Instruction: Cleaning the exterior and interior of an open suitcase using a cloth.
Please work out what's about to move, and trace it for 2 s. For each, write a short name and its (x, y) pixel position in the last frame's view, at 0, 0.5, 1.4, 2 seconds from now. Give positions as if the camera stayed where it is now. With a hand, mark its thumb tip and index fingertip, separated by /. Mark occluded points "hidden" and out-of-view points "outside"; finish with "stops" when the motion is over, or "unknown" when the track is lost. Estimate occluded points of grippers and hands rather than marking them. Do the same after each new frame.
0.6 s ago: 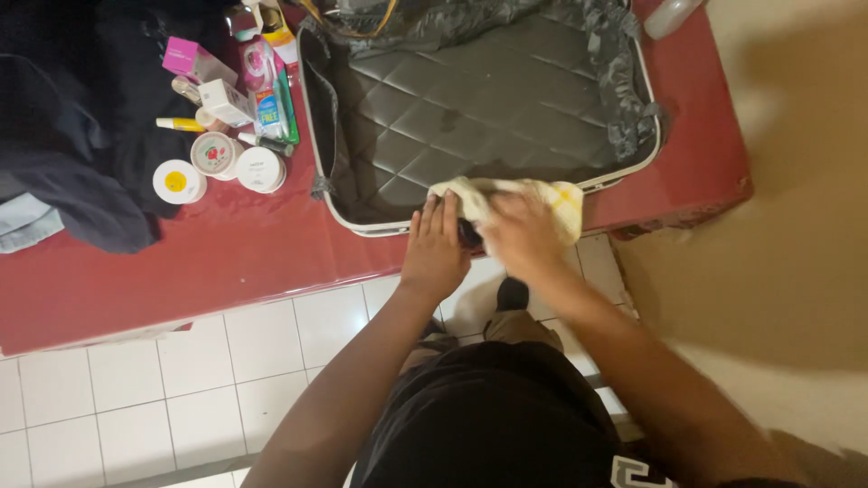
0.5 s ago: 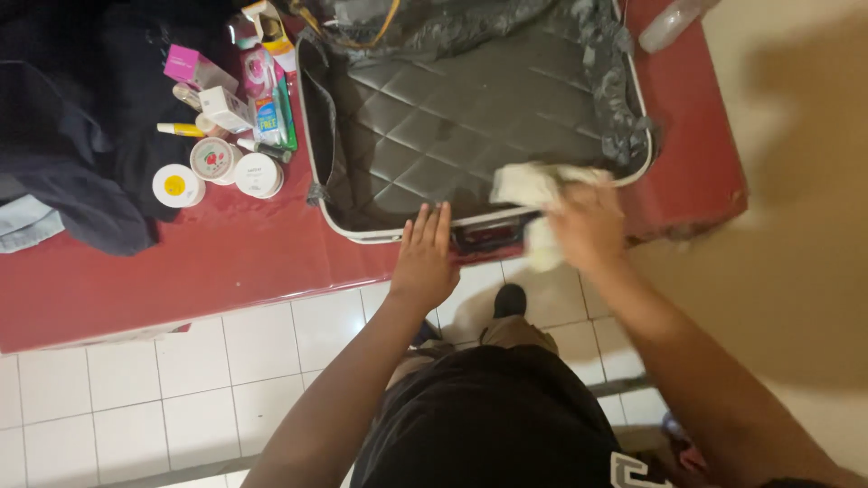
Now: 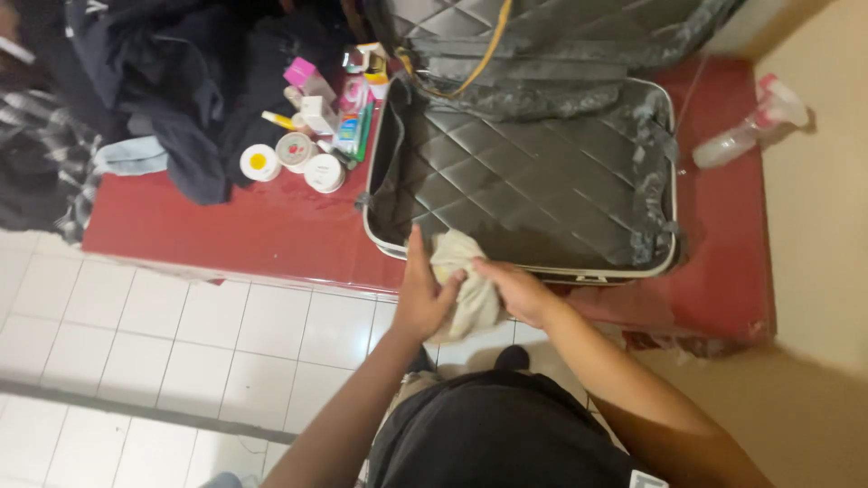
cream and yellow checked cloth: (465, 283) (498, 269) (636, 276) (737, 380)
left hand: (457, 277)/(419, 229) (496, 290)/(490, 247) (630, 259)/(639, 243) (665, 340)/(693, 332)
right hand: (480, 262)/(460, 267) (526, 259)/(515, 235) (681, 296)/(671, 273) (796, 389)/(803, 390)

